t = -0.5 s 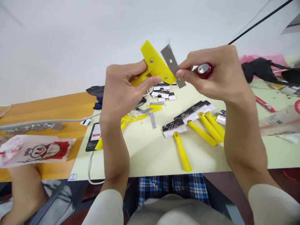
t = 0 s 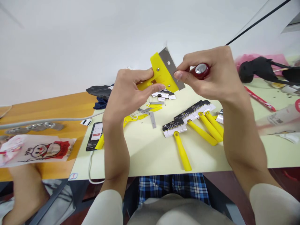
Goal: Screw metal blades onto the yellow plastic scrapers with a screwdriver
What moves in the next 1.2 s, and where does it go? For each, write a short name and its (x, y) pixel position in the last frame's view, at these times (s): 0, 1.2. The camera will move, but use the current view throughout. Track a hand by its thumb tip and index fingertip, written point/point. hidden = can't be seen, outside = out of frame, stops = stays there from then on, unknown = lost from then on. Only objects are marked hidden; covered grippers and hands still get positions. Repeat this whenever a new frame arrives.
yellow plastic scraper: (157, 76) (151, 71)
left hand: (160, 88)/(150, 91) (163, 76)/(158, 74)

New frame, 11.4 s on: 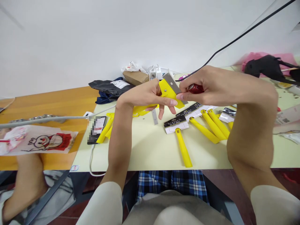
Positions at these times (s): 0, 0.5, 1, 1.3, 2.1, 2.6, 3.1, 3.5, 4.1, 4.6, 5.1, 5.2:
yellow plastic scraper: (159, 97) (161, 96) (162, 94) (162, 93) (163, 95) (165, 94) (167, 90) (171, 90) (169, 118) (167, 123) stops
metal scraper blade: (174, 86) (175, 90) (172, 84) (174, 82) (174, 85) (175, 85) (177, 79) (180, 72) (168, 102) hidden hidden hidden
red-handled screwdriver: (197, 89) (196, 92) (199, 83) (201, 81) (199, 84) (202, 84) (205, 78) (210, 67) (252, 49) (169, 100) (166, 101) (166, 101)
right hand: (179, 102)/(198, 100) (179, 104)/(192, 106) (176, 96)/(195, 97) (177, 91)/(195, 95) (176, 96)/(194, 97) (179, 97)/(197, 97) (182, 90)/(195, 94) (191, 69)/(198, 79) (216, 35)/(201, 58) (165, 109)/(159, 110) stops

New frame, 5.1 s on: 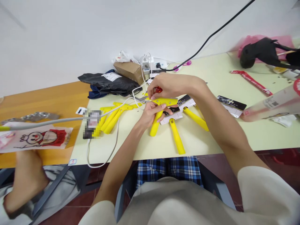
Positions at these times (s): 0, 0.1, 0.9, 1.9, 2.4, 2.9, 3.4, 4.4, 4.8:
red-handled screwdriver: (157, 90) (157, 90) hidden (166, 65) (163, 64) (161, 68) (162, 69) (159, 71) (156, 71)
left hand: (168, 104)/(170, 109) (167, 104)/(170, 107) (163, 99)/(165, 98) (161, 98)/(162, 100) (160, 99)/(161, 99) (160, 99)/(160, 99) (162, 101)/(162, 98) stops

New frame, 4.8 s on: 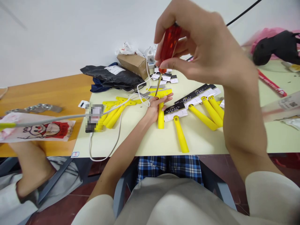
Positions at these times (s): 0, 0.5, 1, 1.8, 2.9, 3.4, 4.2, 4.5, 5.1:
yellow plastic scraper: (161, 105) (161, 105) (162, 106) (161, 105) (161, 106) (161, 101) (160, 68) (163, 76) (186, 61)
metal scraper blade: (161, 90) (161, 90) (161, 91) (161, 91) (162, 91) (161, 86) (153, 41) (154, 54) (178, 42)
red-handled screwdriver: (167, 62) (163, 63) (164, 63) (167, 63) (165, 64) (183, 41) (187, 66) (178, 84) (207, 69)
left hand: (168, 97)/(169, 95) (169, 97)/(169, 95) (169, 98)/(170, 97) (170, 98)/(168, 97) (170, 98)/(167, 98) (166, 94)/(166, 92) (164, 58)/(162, 53) (162, 63)/(167, 66) (159, 91)/(158, 89)

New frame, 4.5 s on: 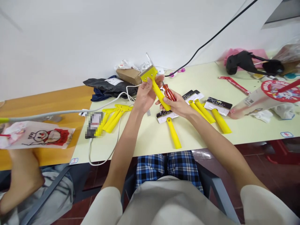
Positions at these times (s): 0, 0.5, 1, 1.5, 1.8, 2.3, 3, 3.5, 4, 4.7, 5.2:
yellow plastic scraper: (154, 85) (171, 74) (178, 72) (182, 73) (180, 78) (173, 84) (174, 85) (174, 87) (176, 86) (172, 88) (167, 91)
metal scraper blade: (147, 70) (164, 61) (176, 58) (186, 56) (185, 66) (177, 73) (181, 76) (182, 78) (185, 76) (179, 77) (171, 79)
red-handled screwdriver: (166, 90) (187, 79) (188, 79) (189, 77) (186, 80) (179, 84) (178, 88) (177, 90) (184, 87) (181, 87) (196, 79)
black and white cardboard sleeve: hidden hidden hidden (159, 91) (163, 98) (161, 100) stops
left hand: (152, 76)/(157, 78) (153, 97)/(152, 96) (157, 87)/(154, 82) (158, 96)/(151, 88) (158, 99)/(158, 99) (157, 99)/(157, 100) (157, 98)/(156, 100) (155, 97)/(152, 100) (164, 104)/(163, 101) (163, 105)/(161, 102) (163, 105)/(161, 102)
right hand: (163, 100)/(164, 95) (173, 89)/(182, 87) (181, 82)/(183, 87) (178, 85)/(183, 86) (175, 88)/(181, 87) (168, 96)/(176, 90) (166, 97)/(174, 90) (167, 94)/(172, 90) (172, 89)/(181, 88) (167, 96)/(177, 90) (181, 81)/(189, 84)

